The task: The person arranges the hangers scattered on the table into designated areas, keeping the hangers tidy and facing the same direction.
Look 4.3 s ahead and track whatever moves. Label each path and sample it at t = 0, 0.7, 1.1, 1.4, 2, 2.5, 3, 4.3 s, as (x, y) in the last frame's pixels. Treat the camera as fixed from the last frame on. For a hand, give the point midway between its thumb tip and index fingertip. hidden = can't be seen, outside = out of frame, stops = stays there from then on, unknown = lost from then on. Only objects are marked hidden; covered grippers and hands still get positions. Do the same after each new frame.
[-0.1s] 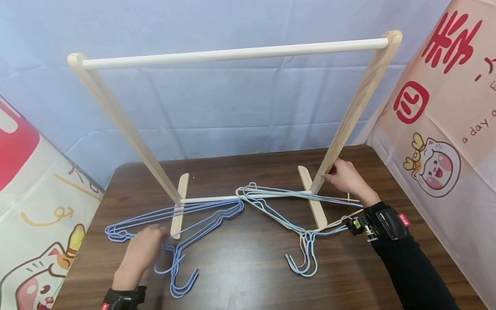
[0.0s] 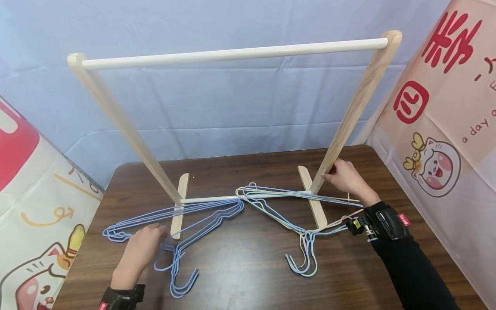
blue wire hanger: (171, 226) (159, 233) (151, 223) (154, 222) (161, 219) (167, 208) (176, 190) (194, 161)
left hand: (170, 238) (161, 238) (154, 230) (156, 226) (164, 217) (170, 208) (177, 191) (198, 154)

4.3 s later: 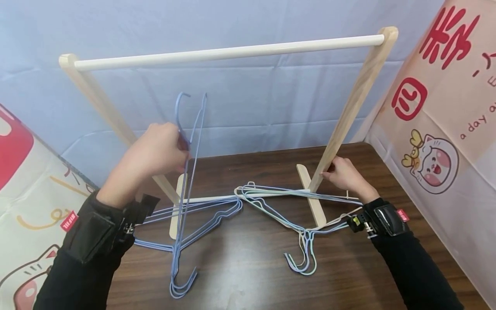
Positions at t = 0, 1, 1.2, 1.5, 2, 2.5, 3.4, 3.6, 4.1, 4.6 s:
blue wire hanger: (191, 162) (214, 143) (216, 140) (224, 137) (232, 139) (237, 141) (241, 146) stops
left hand: (194, 155) (217, 128) (220, 124) (227, 117) (236, 115) (242, 117) (238, 121) (233, 124) (217, 147) (202, 175)

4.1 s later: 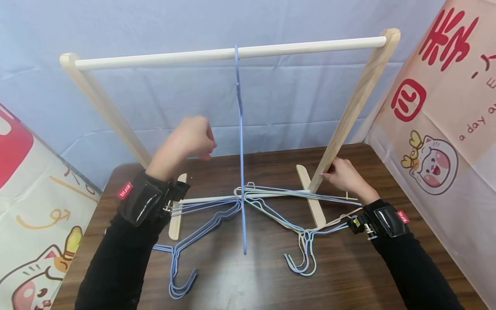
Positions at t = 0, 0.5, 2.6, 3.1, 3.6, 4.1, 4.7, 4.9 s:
blue wire hanger: (176, 228) (176, 228) (176, 228) (176, 229) (174, 227) (170, 226) (165, 224) (165, 223)
left hand: (217, 148) (202, 176) (174, 248) (174, 249) (172, 245) (170, 242) (164, 231) (164, 229)

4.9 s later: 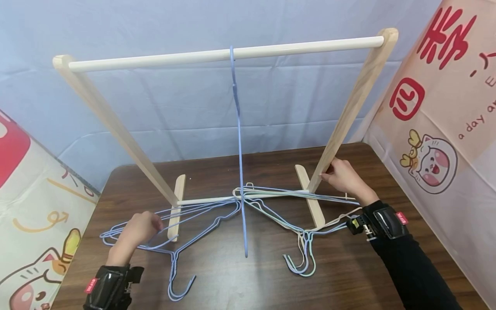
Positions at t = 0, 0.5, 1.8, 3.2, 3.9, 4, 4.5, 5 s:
blue wire hanger: (163, 225) (161, 222) (162, 222) (173, 207) (181, 192) (181, 190) (184, 179) (186, 171)
left hand: (163, 231) (160, 228) (170, 218) (176, 206) (183, 188) (184, 187) (186, 175) (190, 166)

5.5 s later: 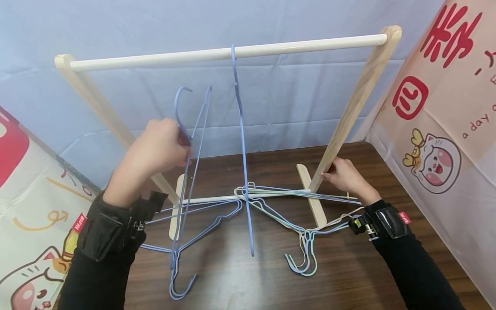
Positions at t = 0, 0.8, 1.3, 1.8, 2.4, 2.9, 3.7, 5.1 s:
blue wire hanger: (191, 159) (201, 148) (210, 142) (217, 138) (223, 139) (227, 146) (235, 147) (235, 147)
left hand: (195, 150) (204, 135) (215, 126) (221, 119) (227, 118) (232, 122) (232, 127) (212, 161)

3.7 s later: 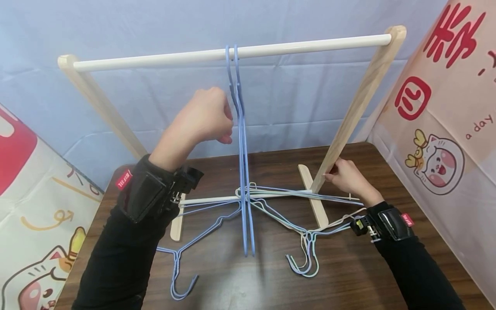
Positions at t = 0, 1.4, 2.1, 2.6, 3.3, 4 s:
left hand: (235, 128) (214, 162) (204, 190) (194, 211) (179, 240) (176, 250)

